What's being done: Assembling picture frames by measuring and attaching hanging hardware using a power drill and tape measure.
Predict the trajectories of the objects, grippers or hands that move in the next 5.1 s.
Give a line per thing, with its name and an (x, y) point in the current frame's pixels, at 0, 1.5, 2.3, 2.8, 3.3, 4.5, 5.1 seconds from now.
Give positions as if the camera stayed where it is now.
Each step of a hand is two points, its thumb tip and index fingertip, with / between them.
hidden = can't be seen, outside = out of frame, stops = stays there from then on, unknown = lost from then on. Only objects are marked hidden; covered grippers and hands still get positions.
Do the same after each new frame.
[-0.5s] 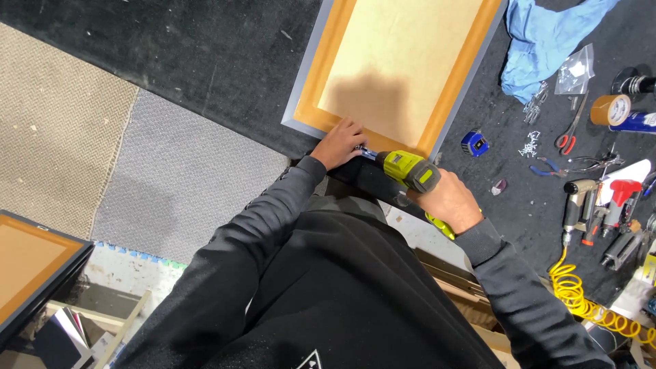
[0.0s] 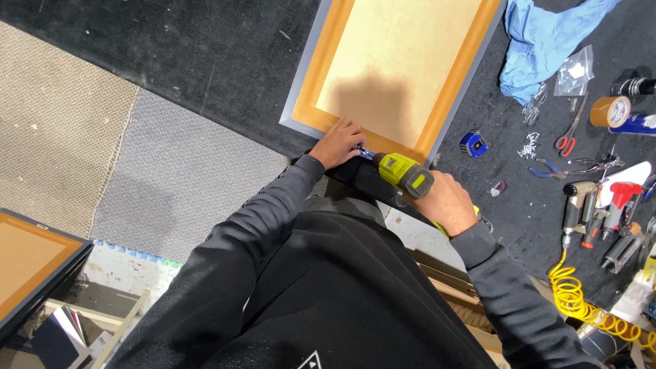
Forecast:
lime green cordless drill: (403, 173) (420, 206) (418, 217) (411, 217) (427, 210) (394, 165) (386, 161)
left hand: (359, 153)/(358, 145) (346, 136)/(348, 125) (346, 129)/(349, 123) (350, 130)/(352, 124) (363, 131)/(365, 131) (347, 137)/(361, 138) (352, 138)/(363, 136)
right hand: (402, 191)/(419, 187) (399, 219)/(406, 232) (398, 224)/(405, 235) (387, 226)/(395, 222) (407, 221)/(416, 210) (383, 185)/(397, 169) (377, 181)/(401, 168)

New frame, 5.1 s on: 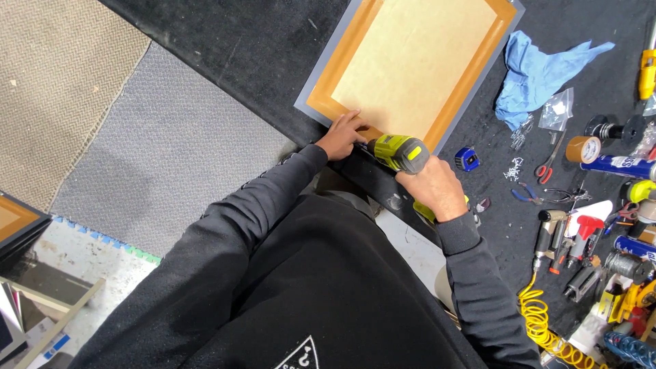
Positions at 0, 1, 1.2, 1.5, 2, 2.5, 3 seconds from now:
lime green cordless drill: (400, 154) (399, 156) (400, 156) (401, 156) (399, 158) (401, 156) (495, 200)
left hand: (357, 138)/(369, 137) (356, 131)/(364, 137) (358, 130)/(366, 136) (358, 132)/(366, 136) (359, 130)/(367, 134) (349, 132)/(364, 131) (372, 183)/(383, 145)
right hand: (391, 170)/(412, 164) (390, 174)/(411, 168) (390, 174)/(412, 169) (392, 174)/(413, 168) (396, 171)/(416, 168) (400, 175)/(414, 168) (475, 203)/(476, 201)

